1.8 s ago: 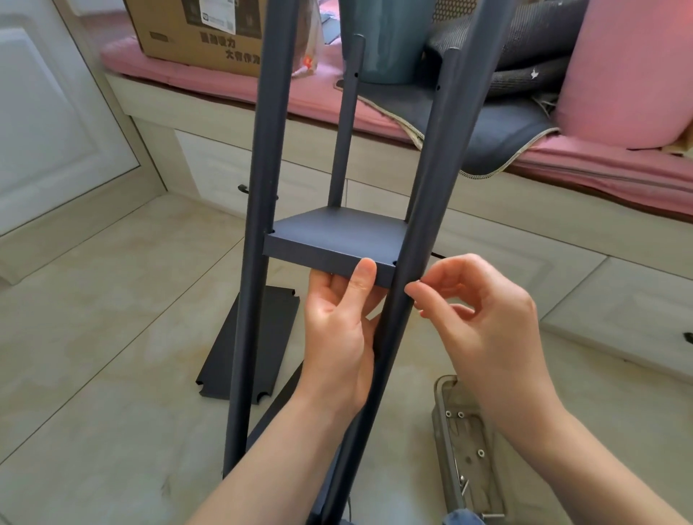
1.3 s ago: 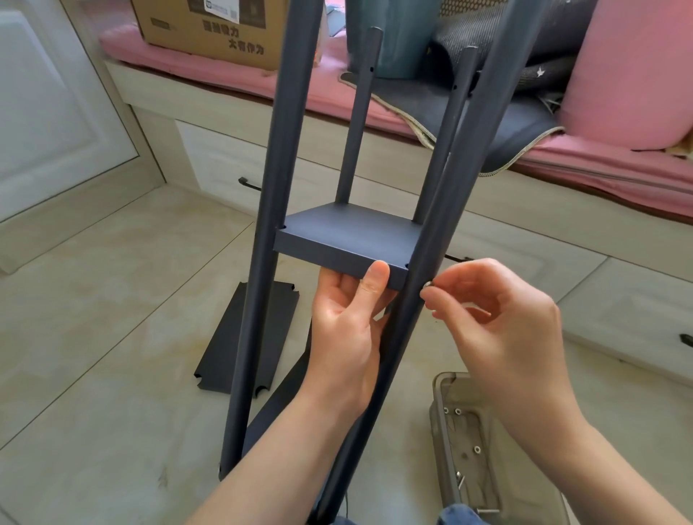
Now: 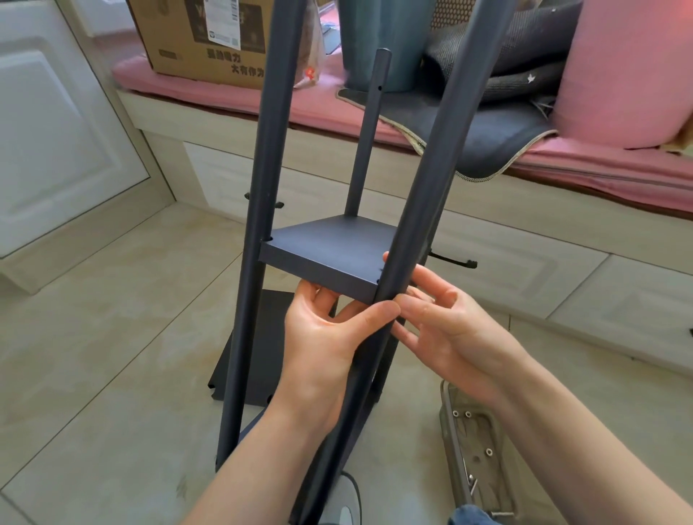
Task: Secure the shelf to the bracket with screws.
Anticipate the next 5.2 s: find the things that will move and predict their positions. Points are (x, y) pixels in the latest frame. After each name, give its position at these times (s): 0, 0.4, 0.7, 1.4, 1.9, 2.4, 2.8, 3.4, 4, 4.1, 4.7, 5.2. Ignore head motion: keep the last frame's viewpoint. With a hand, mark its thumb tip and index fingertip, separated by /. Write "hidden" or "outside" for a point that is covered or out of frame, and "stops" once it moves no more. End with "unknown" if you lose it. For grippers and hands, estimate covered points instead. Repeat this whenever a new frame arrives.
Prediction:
dark metal shelf rack: (336, 251) (345, 243) (336, 239) (320, 259) (340, 259) (335, 268) (308, 298) (298, 348) (301, 363) (304, 360) (310, 370) (315, 368)
silver screw: (388, 294) (373, 291) (343, 267) (304, 317) (319, 329) (309, 347) (291, 364) hidden hidden hidden hidden hidden
small silver nut: (488, 451) (488, 451) (488, 451) (488, 451) (488, 451) (488, 451) (488, 451) (488, 451) (488, 451) (488, 451) (488, 451) (542, 465)
left hand: (397, 308)/(361, 260) (379, 292)/(302, 235) (344, 268)/(252, 227) (300, 319)/(294, 292) (316, 325)/(321, 298) (305, 347)/(315, 316) (287, 365)/(289, 337) (283, 413)/(287, 403) (278, 426)/(286, 425) (277, 426)/(283, 425) (281, 438)/(286, 439) (284, 442)/(293, 441)
right hand: (389, 302)/(377, 255) (376, 280)/(365, 249) (348, 261)/(337, 234) (306, 306)/(295, 279) (326, 321)/(314, 292) (326, 327)/(307, 309) (297, 349)/(281, 332) (294, 391)/(282, 372) (474, 384)/(463, 377) (515, 403)/(504, 394) (559, 466)/(548, 457) (539, 460)/(538, 457)

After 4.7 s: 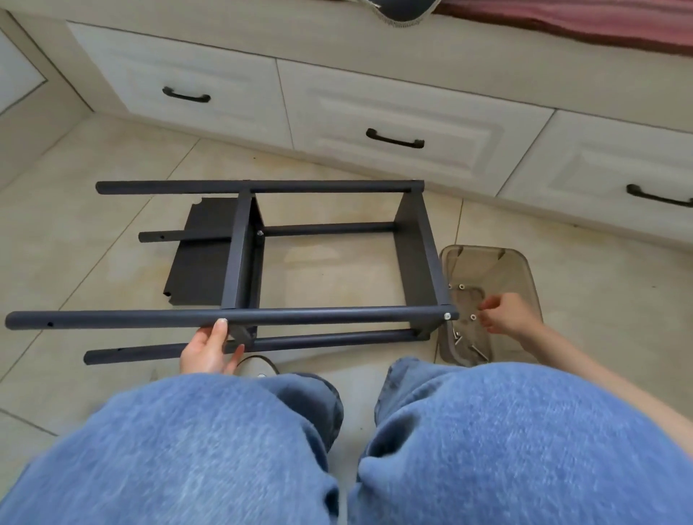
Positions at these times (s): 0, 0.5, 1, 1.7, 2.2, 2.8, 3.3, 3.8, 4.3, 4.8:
dark metal shelf rack: (243, 260) (248, 258) (246, 257) (241, 245) (249, 230) stops
left hand: (220, 321)/(228, 323) (226, 324)/(234, 323) (226, 321)/(233, 320) (225, 303)/(233, 298) (230, 295)/(236, 288) (226, 293)/(229, 288) (226, 300)/(230, 294) stops
right hand: (487, 318)/(479, 314) (476, 320)/(476, 318) (486, 282)/(478, 280) (314, 260)/(311, 258) (264, 270)/(263, 268) (245, 278)/(242, 280) (245, 291)/(243, 291) (241, 291)/(245, 294) (239, 293)/(249, 294) (241, 295)/(252, 293)

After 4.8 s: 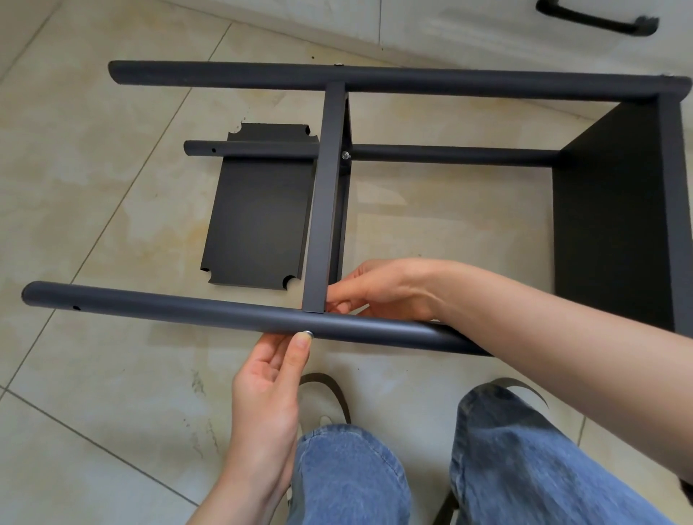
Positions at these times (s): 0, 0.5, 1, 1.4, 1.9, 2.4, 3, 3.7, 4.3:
right hand: (317, 306)/(344, 320) (320, 303)/(334, 315) (322, 303)/(340, 314) (323, 301)/(334, 314) (324, 301)/(338, 314) (324, 303)/(335, 313) (323, 304)/(328, 308) (323, 301)/(338, 311) (324, 299)/(336, 309)

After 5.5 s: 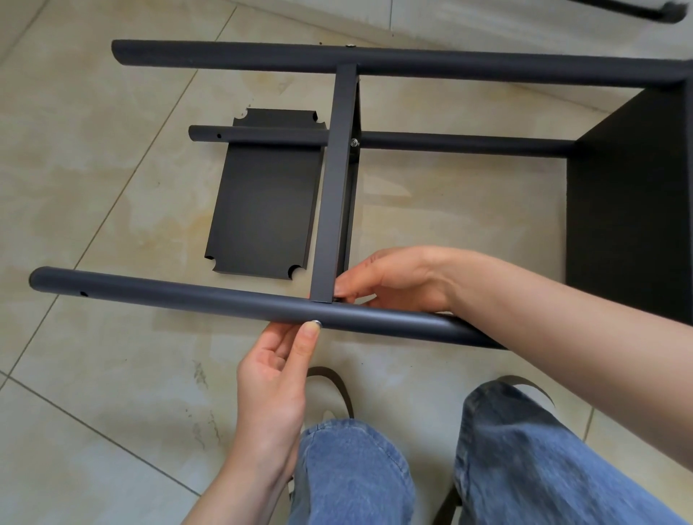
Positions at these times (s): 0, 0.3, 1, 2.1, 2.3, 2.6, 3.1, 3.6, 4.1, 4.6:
dark metal shelf rack: (339, 192) (339, 192) (339, 192) (297, 78) outside hidden hidden hidden outside outside
silver screw: (316, 322) (316, 322) (316, 322) (262, 239) (185, 174) hidden outside hidden hidden hidden
left hand: (314, 329)/(315, 307) (313, 329)/(316, 309) (312, 332)/(310, 309) (252, 257)/(246, 187) unknown
right hand: (328, 295)/(338, 306) (330, 296)/(349, 305) (328, 294)/(338, 305) (267, 100)/(305, 110) outside unknown

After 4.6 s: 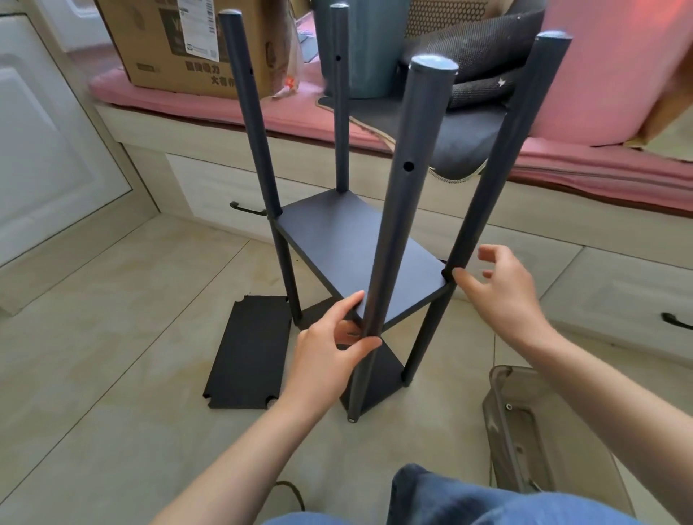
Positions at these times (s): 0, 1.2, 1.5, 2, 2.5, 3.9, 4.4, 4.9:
dark metal shelf rack: (357, 254) (360, 256) (355, 261) (362, 268) (387, 263) (390, 271) stops
silver screw: hidden hidden hidden hidden hidden hidden (520, 361) (513, 333)
left hand: (378, 340)/(366, 291) (375, 336)/(368, 296) (401, 355)/(380, 304) (446, 349)/(414, 323) (500, 322)/(479, 276) (505, 318)/(480, 285) (506, 322)/(480, 283) (476, 335)/(479, 282)
right hand: (453, 266)/(472, 251) (380, 312)/(372, 317) (398, 323)/(385, 328) (449, 324)/(434, 325) (520, 310)/(504, 312) (491, 448)/(493, 452) (521, 366)/(514, 366) (520, 336)/(517, 341)

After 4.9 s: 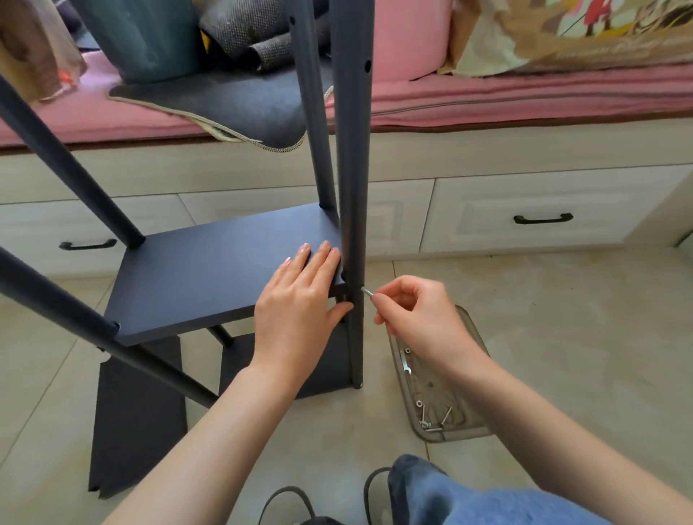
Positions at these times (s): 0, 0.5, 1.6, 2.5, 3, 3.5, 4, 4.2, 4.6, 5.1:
left hand: (343, 305)/(328, 251) (318, 295)/(325, 250) (314, 294)/(324, 252) (310, 289)/(325, 252) (309, 284)/(326, 253) (306, 292)/(324, 254) stops
right hand: (375, 293)/(373, 299) (364, 289)/(366, 293) (360, 291)/(370, 293) (358, 292)/(370, 293) (364, 299)/(368, 289) (361, 299)/(374, 295) (357, 293)/(365, 291) (358, 292)/(364, 291) (360, 282)/(358, 296) (363, 295)/(363, 297)

